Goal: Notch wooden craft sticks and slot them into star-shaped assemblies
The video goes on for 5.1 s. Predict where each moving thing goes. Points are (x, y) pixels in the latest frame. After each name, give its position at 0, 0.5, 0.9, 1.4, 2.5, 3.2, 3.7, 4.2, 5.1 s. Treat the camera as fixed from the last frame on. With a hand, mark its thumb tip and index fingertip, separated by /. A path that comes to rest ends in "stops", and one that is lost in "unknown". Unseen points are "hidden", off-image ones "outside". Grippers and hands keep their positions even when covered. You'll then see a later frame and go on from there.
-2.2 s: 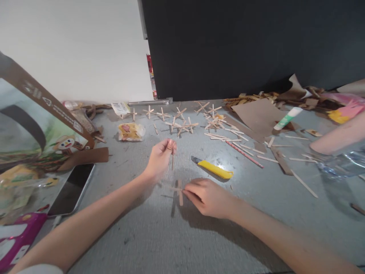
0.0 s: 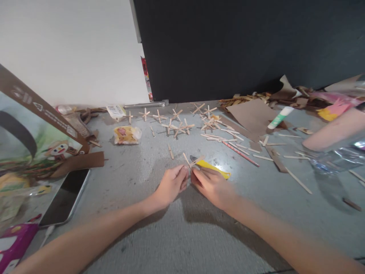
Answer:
yellow utility knife: (210, 167) (210, 167) (210, 167) (210, 167) hidden (204, 165) (208, 165) (203, 170) (204, 173)
wide notched wooden stick: (188, 162) (187, 165) (185, 171) (183, 177) (191, 161) (190, 180) (188, 176) stops
thin notched wooden stick: (193, 164) (193, 160) (185, 164) (184, 170) (178, 161) (182, 157) (182, 156) (188, 158) (188, 158)
left hand: (193, 165)/(184, 180) (191, 166)/(186, 181) (186, 158)/(182, 171) (190, 169)/(180, 174) (179, 155)/(178, 164) (189, 176)/(191, 172) (196, 187)/(192, 177) stops
right hand: (194, 175)/(193, 181) (193, 175)/(192, 182) (195, 172)/(193, 180) (191, 174)/(189, 181) (191, 166)/(194, 171) (198, 170)/(202, 163) (210, 171)/(203, 166) (208, 176)/(199, 175) (205, 177)/(209, 177)

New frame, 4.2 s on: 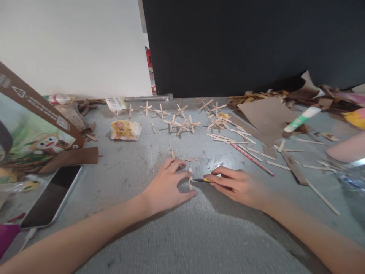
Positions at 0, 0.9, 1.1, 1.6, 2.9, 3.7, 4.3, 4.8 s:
right hand: (213, 183)/(203, 181) (208, 183)/(213, 183) (208, 183)/(212, 181) (207, 181)/(215, 180) (208, 183)/(212, 182) stops

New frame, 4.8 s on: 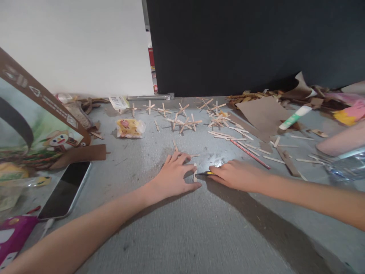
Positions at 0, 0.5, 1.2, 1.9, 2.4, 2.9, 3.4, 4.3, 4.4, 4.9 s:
yellow utility knife: (210, 174) (211, 173) (211, 175) (211, 175) (210, 178) (210, 180) (226, 175) (265, 175) stops
wide notched wooden stick: (195, 173) (195, 173) (196, 173) (195, 173) (196, 174) (195, 173) (195, 172) (187, 163) (184, 152) (174, 145)
left hand: (202, 188)/(195, 174) (201, 187)/(196, 174) (203, 188)/(196, 175) (203, 187)/(197, 175) (203, 188)/(196, 176) (202, 187)/(195, 175) (201, 187)/(198, 166) (192, 172)/(193, 154) (189, 163)/(182, 144) (181, 153)/(169, 138)
right hand: (211, 177)/(215, 175) (212, 176)/(215, 175) (213, 178)/(215, 177) (213, 178)/(215, 178) (213, 179)/(217, 180) (225, 178)/(220, 182) (230, 176)/(233, 175) (186, 160)/(193, 169) (197, 148)/(196, 160) (185, 155)/(187, 153)

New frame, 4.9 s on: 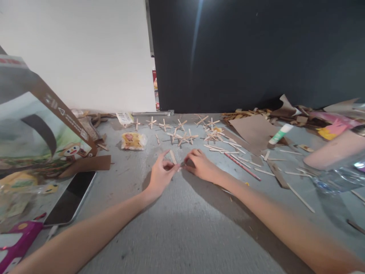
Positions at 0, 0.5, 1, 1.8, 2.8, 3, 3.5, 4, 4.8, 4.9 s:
wide notched wooden stick: (173, 158) (173, 157) (172, 157) (186, 181) (186, 181) (186, 181) (186, 181) (186, 181) (183, 177) (184, 164)
thin notched wooden stick: hidden hidden hidden (172, 158) (187, 151) (188, 153) (188, 153) (189, 154) (173, 154) hidden
thin notched wooden stick: hidden (184, 152) (184, 155) (193, 150) (195, 145) (195, 146) (192, 150) (185, 155) (178, 156) (178, 155)
left hand: (179, 164)/(169, 151) (180, 164)/(169, 149) (178, 163)/(172, 156) (181, 163)/(174, 160) (179, 156)/(179, 156) (180, 157)/(181, 157) (182, 157)/(181, 157) (184, 157)/(183, 158) (178, 153)/(176, 155) (180, 154)/(176, 157)
right hand: (183, 167)/(185, 165) (187, 154)/(187, 157) (184, 158)/(185, 162) (194, 152)/(193, 154) (198, 146)/(199, 150) (197, 147)/(198, 151) (194, 152)/(197, 154) (189, 156)/(188, 157) (183, 178)/(188, 178) (183, 166)/(189, 169)

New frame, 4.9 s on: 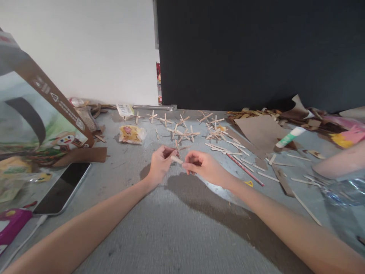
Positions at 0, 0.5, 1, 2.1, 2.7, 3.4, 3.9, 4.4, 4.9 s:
wide notched wooden stick: (181, 162) (186, 151) (184, 152) (186, 153) (186, 152) stops
thin notched wooden stick: (177, 151) hidden hidden hidden hidden hidden (187, 146) stops
left hand: (179, 151)/(175, 154) (181, 156)/(177, 160) (179, 157)/(177, 161) (180, 156)/(177, 160) (183, 159)/(179, 163) (184, 160)/(180, 163) (182, 159)/(178, 162) stops
right hand: (181, 164)/(187, 167) (190, 151)/(191, 153) (189, 153)/(191, 155) (189, 154)/(190, 157) (190, 154)/(190, 157) (189, 153)/(191, 158) (189, 152)/(190, 158) (189, 153)/(190, 158) (191, 153)/(191, 152)

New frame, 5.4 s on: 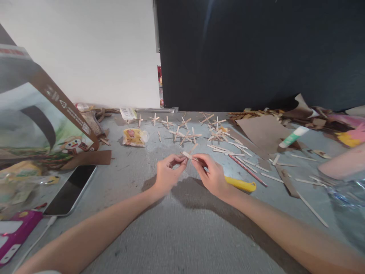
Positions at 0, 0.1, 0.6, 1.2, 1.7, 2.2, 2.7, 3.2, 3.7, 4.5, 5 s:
thin notched wooden stick: (192, 150) (192, 150) (192, 149) (193, 151) (193, 151) (194, 153) (192, 156) (192, 158) (189, 159) (188, 163) (191, 164)
left hand: (188, 161)/(184, 164) (188, 160)/(184, 164) (189, 159)/(185, 159) (193, 161)/(188, 164) (192, 162)/(187, 164) (195, 163)/(191, 159) (194, 165)/(188, 151) (195, 167)/(188, 151) (196, 171)/(189, 150) (190, 155)/(190, 152) (192, 164)/(192, 148)
right hand: (192, 162)/(191, 159) (192, 164)/(190, 160) (194, 162)/(193, 160) (196, 162)/(196, 161) (195, 164)/(193, 165) (199, 160)/(199, 161) (199, 158)/(199, 159) (198, 159)/(198, 161) (197, 161)/(190, 160) (189, 163)/(187, 163) (192, 159)/(192, 159)

